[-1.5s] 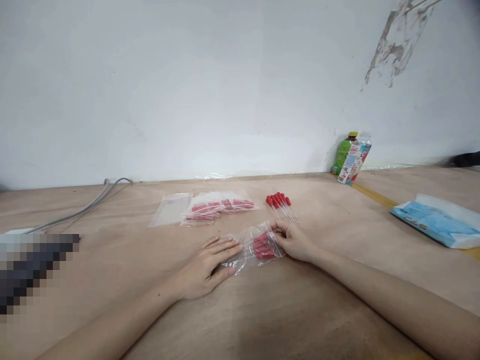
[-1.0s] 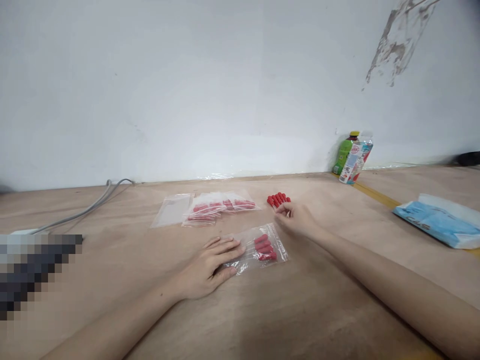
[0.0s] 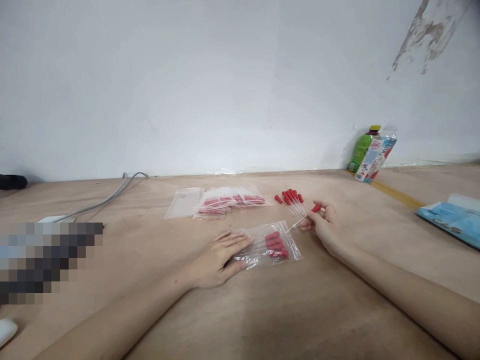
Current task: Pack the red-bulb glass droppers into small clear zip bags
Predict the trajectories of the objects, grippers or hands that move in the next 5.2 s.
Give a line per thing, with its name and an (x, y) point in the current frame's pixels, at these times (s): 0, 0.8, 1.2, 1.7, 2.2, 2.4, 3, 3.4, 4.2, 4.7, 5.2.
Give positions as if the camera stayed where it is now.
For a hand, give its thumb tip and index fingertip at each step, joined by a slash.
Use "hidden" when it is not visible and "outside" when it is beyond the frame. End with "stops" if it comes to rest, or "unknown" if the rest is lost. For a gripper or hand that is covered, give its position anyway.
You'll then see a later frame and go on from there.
clear zip bag: (267, 246) (266, 250) (269, 251) (268, 248) (269, 249) (268, 249) (268, 248) (267, 247) (264, 187) (253, 195) (253, 195)
clear zip bag: hidden hidden hidden hidden hidden hidden hidden hidden (186, 203) (184, 201) (241, 207)
red-bulb glass dropper: (305, 219) (300, 219) (300, 222) (280, 229) (265, 243) hidden hidden hidden hidden hidden hidden
right hand: (306, 212)/(313, 202) (305, 214)/(311, 208) (303, 216)/(308, 210) (289, 227)/(293, 223) (285, 232)/(285, 230) (282, 233)/(277, 230) (274, 229)/(278, 230) (278, 220)/(280, 229) (279, 185)/(275, 184) (277, 202)/(284, 209) (284, 203)/(283, 201)

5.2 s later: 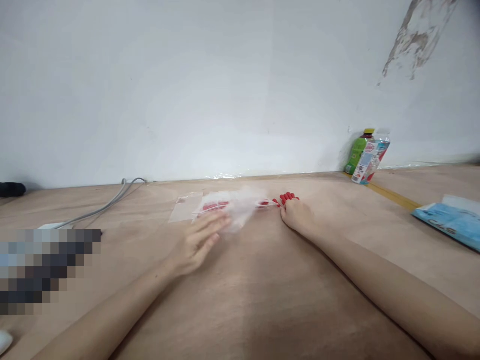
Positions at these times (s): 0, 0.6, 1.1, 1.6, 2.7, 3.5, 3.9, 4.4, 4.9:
clear zip bag: (240, 211) (272, 256) (268, 250) (265, 245) (267, 245) (265, 246) (267, 250) (265, 248) (263, 243)
red-bulb glass dropper: (285, 210) (299, 219) (302, 225) (284, 235) (273, 248) (268, 248) (270, 250) (270, 256) (268, 258)
left hand: (217, 235)/(231, 222) (247, 271)/(255, 248) unknown
right hand: (283, 207)/(282, 204) (294, 212)/(300, 202) (295, 222)/(311, 203) (296, 222)/(298, 221) (290, 244)/(279, 242) (291, 249)/(284, 247) (297, 252)/(290, 246) (291, 247)/(288, 247) (288, 251)/(283, 255)

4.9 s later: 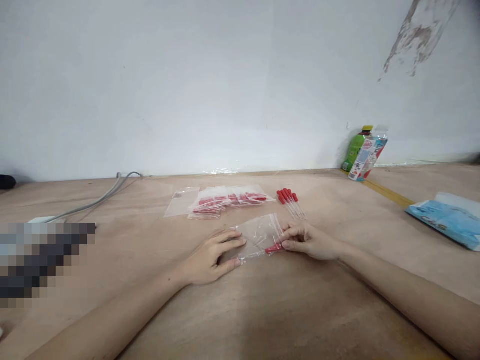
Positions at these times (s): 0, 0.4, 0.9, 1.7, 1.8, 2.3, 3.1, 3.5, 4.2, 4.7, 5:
red-bulb glass dropper: hidden hidden (287, 202) (300, 216) (296, 218) (272, 238) (257, 245) (257, 245) (257, 245) hidden hidden
red-bulb glass dropper: hidden hidden hidden hidden hidden hidden hidden (286, 206) (286, 222) (264, 238) (261, 241)
right hand: (283, 246)/(278, 250) (282, 238)/(282, 236) (283, 199)/(287, 201) (298, 206)/(308, 199) (296, 210)/(304, 204) (285, 239)/(283, 237) (286, 209)/(288, 212) (281, 203)/(283, 205) (290, 213)/(294, 209) (278, 232)/(281, 229) (274, 236)/(274, 239)

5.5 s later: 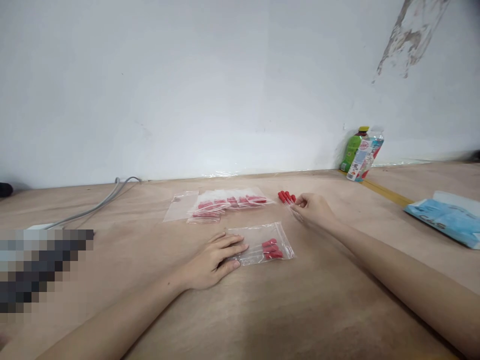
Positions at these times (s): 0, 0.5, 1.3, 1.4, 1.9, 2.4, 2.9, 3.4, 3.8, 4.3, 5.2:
red-bulb glass dropper: hidden (288, 204) (276, 232) (274, 236) (258, 243) (258, 245) (258, 245) (258, 245) (258, 245) hidden hidden
red-bulb glass dropper: hidden hidden hidden hidden hidden (293, 205) (291, 195) (298, 219) (292, 225) (272, 239) (255, 244)
right hand: (293, 207)/(296, 209) (282, 197)/(285, 202) (287, 225)/(287, 224) (285, 237)/(283, 234) (272, 240)/(278, 245) (289, 202)/(293, 204) (287, 194)/(292, 202) (292, 216)/(307, 204) (294, 218)/(303, 212) (285, 238)/(284, 235) (280, 236)/(278, 238)

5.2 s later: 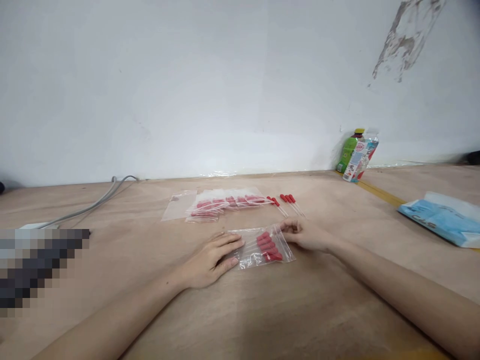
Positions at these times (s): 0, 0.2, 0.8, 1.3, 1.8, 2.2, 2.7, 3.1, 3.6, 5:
clear zip bag: (261, 247) (261, 247) (262, 247) (270, 204) (240, 196) (245, 196) stops
clear zip bag: (179, 205) (179, 205) (179, 205) (179, 205) (178, 206) (178, 187) (272, 271) (258, 243) stops
red-bulb glass dropper: hidden hidden hidden hidden hidden hidden (289, 204) (294, 200) (289, 219) (258, 243)
right hand: (278, 235)/(275, 237) (286, 212)/(287, 211) (268, 231)/(278, 232) (282, 186)/(284, 187) (254, 191)/(259, 200) (289, 202)/(291, 206) (281, 209)/(282, 213) (288, 204)/(290, 190) (286, 215)/(297, 203) (269, 245)/(264, 243)

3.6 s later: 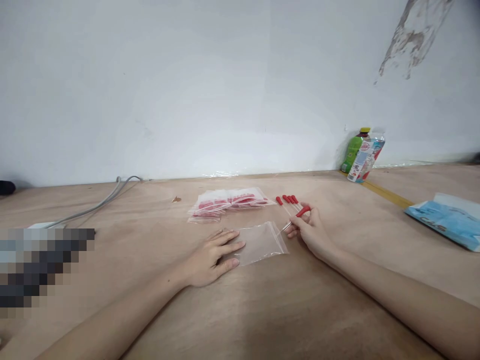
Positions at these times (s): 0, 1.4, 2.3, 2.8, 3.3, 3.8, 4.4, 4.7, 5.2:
red-bulb glass dropper: (292, 221) (260, 246) (252, 242) stops
red-bulb glass dropper: (284, 208) (284, 208) (285, 206) (292, 217) (278, 225) (252, 236) stops
left hand: (236, 262)/(246, 242) (237, 262)/(246, 239) (235, 257)/(245, 244) (235, 254)/(245, 240) (235, 255)/(244, 232) (236, 255)/(242, 229) (235, 255)/(242, 230) (235, 251)/(243, 238) (238, 247)/(246, 235)
right hand: (289, 216)/(299, 204) (271, 247)/(266, 245) (287, 208)/(286, 188) (292, 214)/(301, 203) (285, 217)/(287, 213) (267, 233)/(266, 234) (288, 202)/(293, 206) (286, 197)/(288, 200) (289, 208)/(302, 198)

